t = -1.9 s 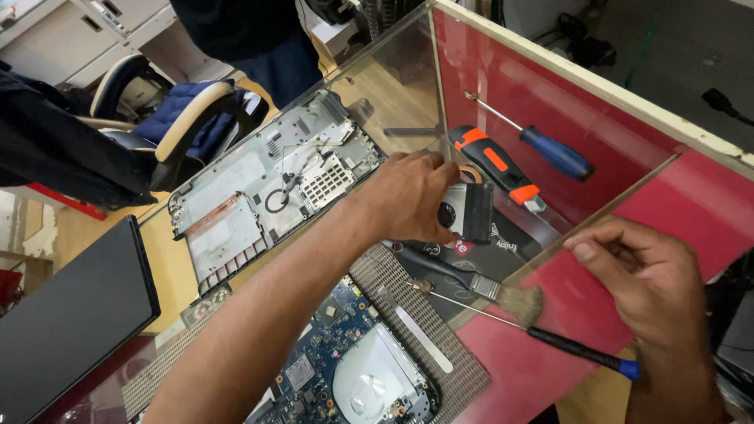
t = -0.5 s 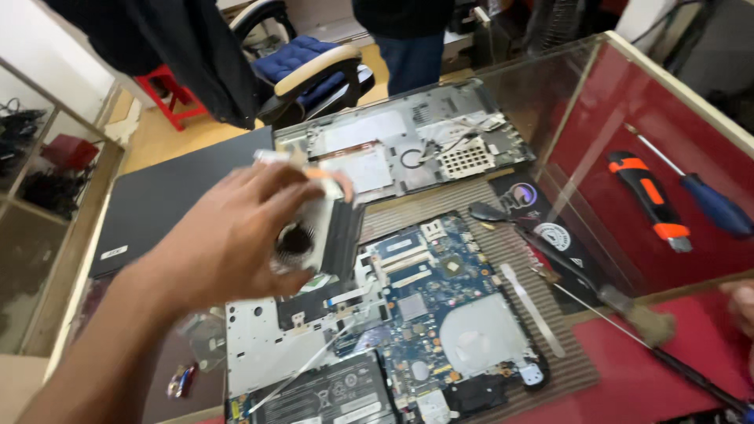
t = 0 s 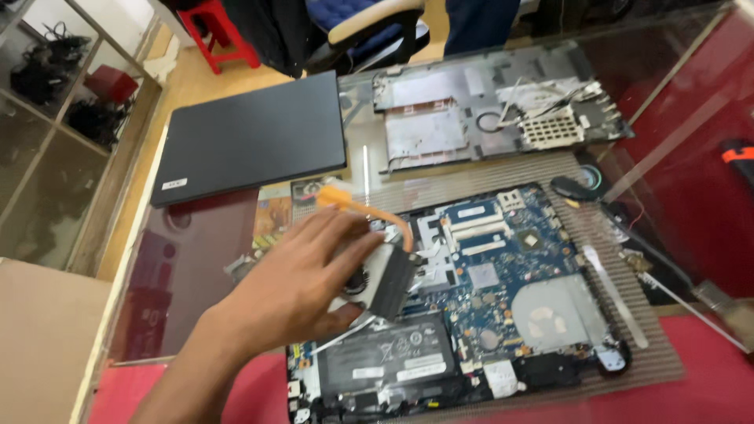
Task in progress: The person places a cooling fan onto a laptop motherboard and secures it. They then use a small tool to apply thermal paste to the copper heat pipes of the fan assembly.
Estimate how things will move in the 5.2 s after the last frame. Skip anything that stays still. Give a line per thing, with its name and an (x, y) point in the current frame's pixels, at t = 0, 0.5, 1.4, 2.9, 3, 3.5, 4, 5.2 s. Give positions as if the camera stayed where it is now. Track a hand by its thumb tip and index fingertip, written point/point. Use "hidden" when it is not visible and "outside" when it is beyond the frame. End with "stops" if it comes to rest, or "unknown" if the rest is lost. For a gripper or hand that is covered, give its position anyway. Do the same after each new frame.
cooling fan with copper heat pipe: (377, 265) (461, 267) (592, 269) (556, 302) (555, 301) (556, 301) (607, 291) (652, 299)
left hand: (363, 306)/(379, 236) (444, 315)/(457, 228) (514, 229)/(520, 195) (471, 293)/(495, 248) (467, 281)/(490, 242) (470, 274)/(493, 238) (538, 214)/(537, 223) (520, 224)/(539, 214)

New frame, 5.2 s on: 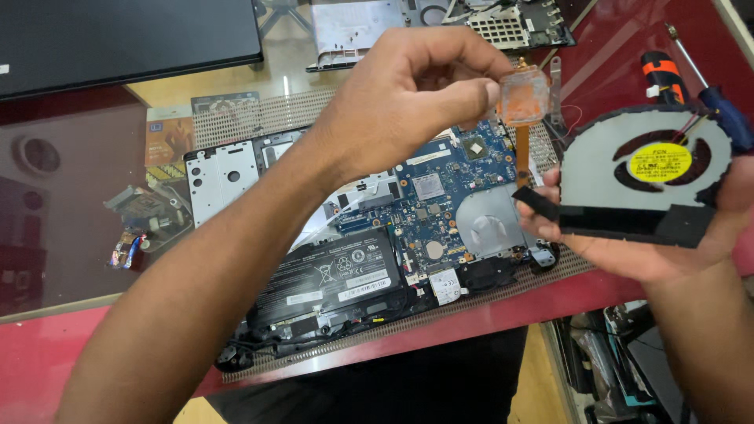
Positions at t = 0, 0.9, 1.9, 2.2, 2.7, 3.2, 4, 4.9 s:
cooling fan with copper heat pipe: (630, 174) (512, 212) (488, 214) (487, 213) (494, 211) (505, 207) (488, 200) (485, 201)
left hand: (495, 93)/(514, 85) (457, 125)/(440, 164) (430, 157)/(430, 157) (427, 158)/(431, 153) (429, 182)/(438, 158) (461, 194)/(445, 158) (456, 207)/(432, 169) (458, 210)/(436, 171)
right hand: (745, 164)/(581, 142) (526, 282)/(527, 179) (505, 276)/(496, 188) (502, 275)/(493, 187) (511, 270)/(501, 183) (520, 266)/(508, 178) (457, 244)/(464, 242) (455, 237)/(468, 240)

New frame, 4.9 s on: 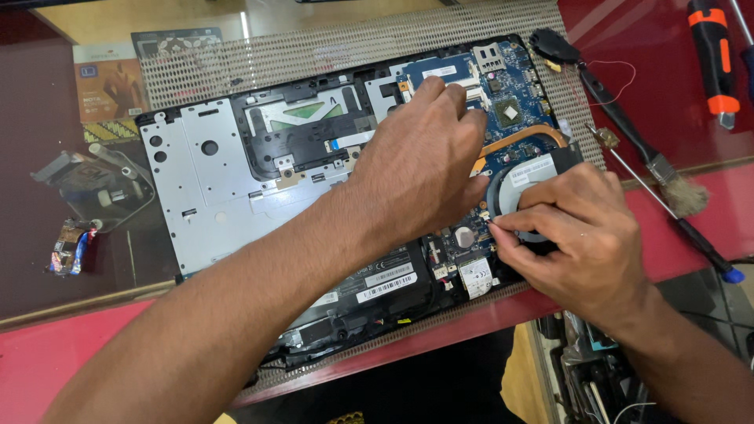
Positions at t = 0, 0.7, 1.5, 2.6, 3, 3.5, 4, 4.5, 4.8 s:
cooling fan with copper heat pipe: (528, 175) (525, 173) (516, 170) (514, 149) (540, 178) (550, 182) (535, 185) (543, 185) (530, 183)
left hand: (490, 184)/(466, 136) (491, 182)/(463, 135) (488, 181)/(464, 132) (478, 169)/(464, 138) (486, 173)/(460, 138) (486, 162)/(470, 147) (480, 167)/(473, 124) (505, 100)/(488, 113) (431, 139)/(446, 103)
right hand: (489, 218)/(508, 223) (492, 215)/(507, 224) (489, 223)/(499, 216) (486, 209)/(494, 201) (599, 203)/(588, 146) (587, 236)/(596, 173) (578, 243)/(573, 174) (545, 249)/(541, 130) (543, 247)/(538, 127)

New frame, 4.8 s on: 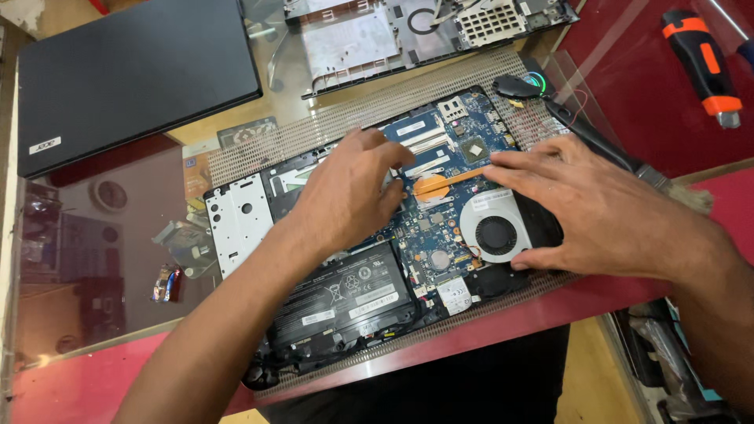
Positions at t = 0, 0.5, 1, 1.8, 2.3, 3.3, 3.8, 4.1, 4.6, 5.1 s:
left hand: (397, 187)/(408, 158) (392, 189)/(409, 170) (395, 188)/(409, 173) (381, 190)/(408, 172) (382, 194)/(407, 177) (418, 201)/(412, 184) (451, 236)/(447, 208) (481, 254)/(470, 241) (475, 242)/(474, 248) (400, 199)/(429, 166)
right hand: (518, 269)/(487, 165) (517, 273)/(468, 172) (517, 274)/(467, 175) (517, 272)/(468, 173) (520, 274)/(474, 175) (523, 278)/(479, 172) (524, 272)/(476, 178) (524, 270)/(483, 176) (518, 271)/(477, 173) (516, 268)/(474, 172)

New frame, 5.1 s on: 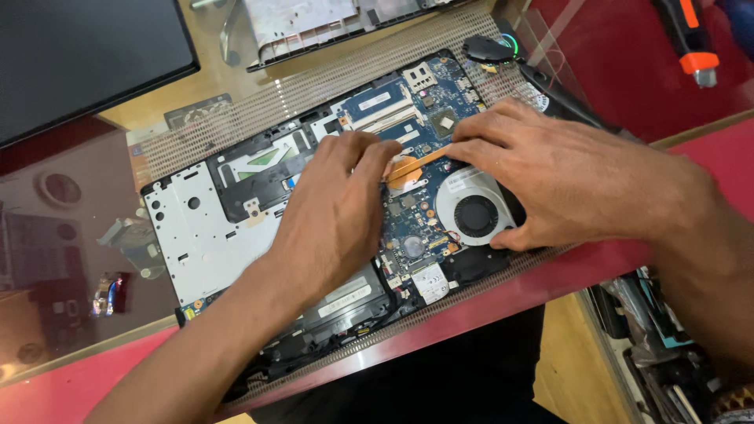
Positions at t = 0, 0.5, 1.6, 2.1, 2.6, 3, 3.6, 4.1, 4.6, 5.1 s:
cooling fan with copper heat pipe: (471, 193) (468, 195) (496, 182) (501, 189) (506, 179) (503, 185) (504, 185) (504, 185) (496, 192) (502, 189)
left hand: (364, 183)/(393, 143) (370, 193)/(389, 148) (507, 236)/(482, 160) (500, 255)/(516, 138) (507, 240)/(523, 135) (507, 240)/(526, 158) (504, 238)/(529, 156) (512, 233)/(524, 160) (499, 243)/(513, 170) (517, 234)/(517, 170)
right hand: (493, 249)/(445, 147) (497, 252)/(445, 149) (576, 194)/(560, 179) (587, 195)/(571, 183) (585, 204)/(593, 200) (590, 199)/(599, 202) (594, 193)/(597, 194) (598, 189)/(599, 191) (593, 191)/(600, 190) (608, 184)/(589, 188)

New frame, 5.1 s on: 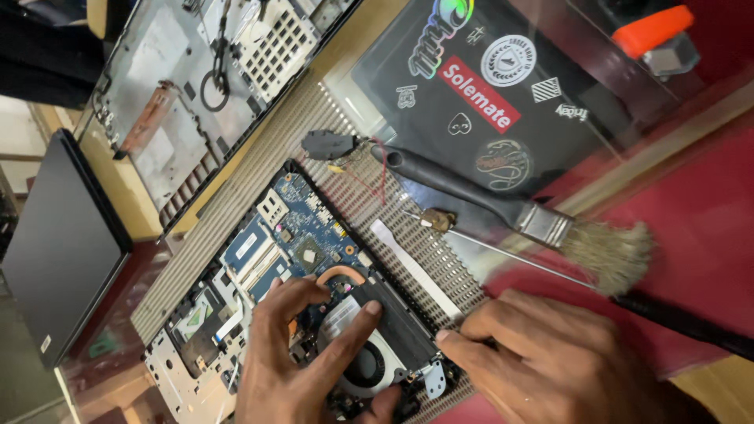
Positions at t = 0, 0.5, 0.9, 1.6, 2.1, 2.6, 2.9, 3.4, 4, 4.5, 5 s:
cooling fan with copper heat pipe: (363, 334) (348, 343) (338, 348) (351, 342) (357, 330) (351, 333) (336, 347) (339, 342) (351, 335) (357, 333) (356, 333)
left hand: (398, 382)/(374, 306) (392, 396)/(365, 314) (341, 417)/(356, 319) (346, 391)/(355, 314) outside/(272, 360) outside/(274, 402) outside/(289, 393) outside/(306, 391) outside/(247, 382) outside/(260, 360) outside/(250, 367)
right hand: (462, 337)/(445, 338) (447, 342)/(432, 338) (462, 348)/(404, 352) (423, 357)/(391, 355) (392, 381)/(387, 323) (383, 372)/(376, 321) (394, 377)/(389, 321) (390, 377)/(384, 326) (384, 375)/(369, 321) (392, 376)/(369, 318) (392, 378)/(364, 319)

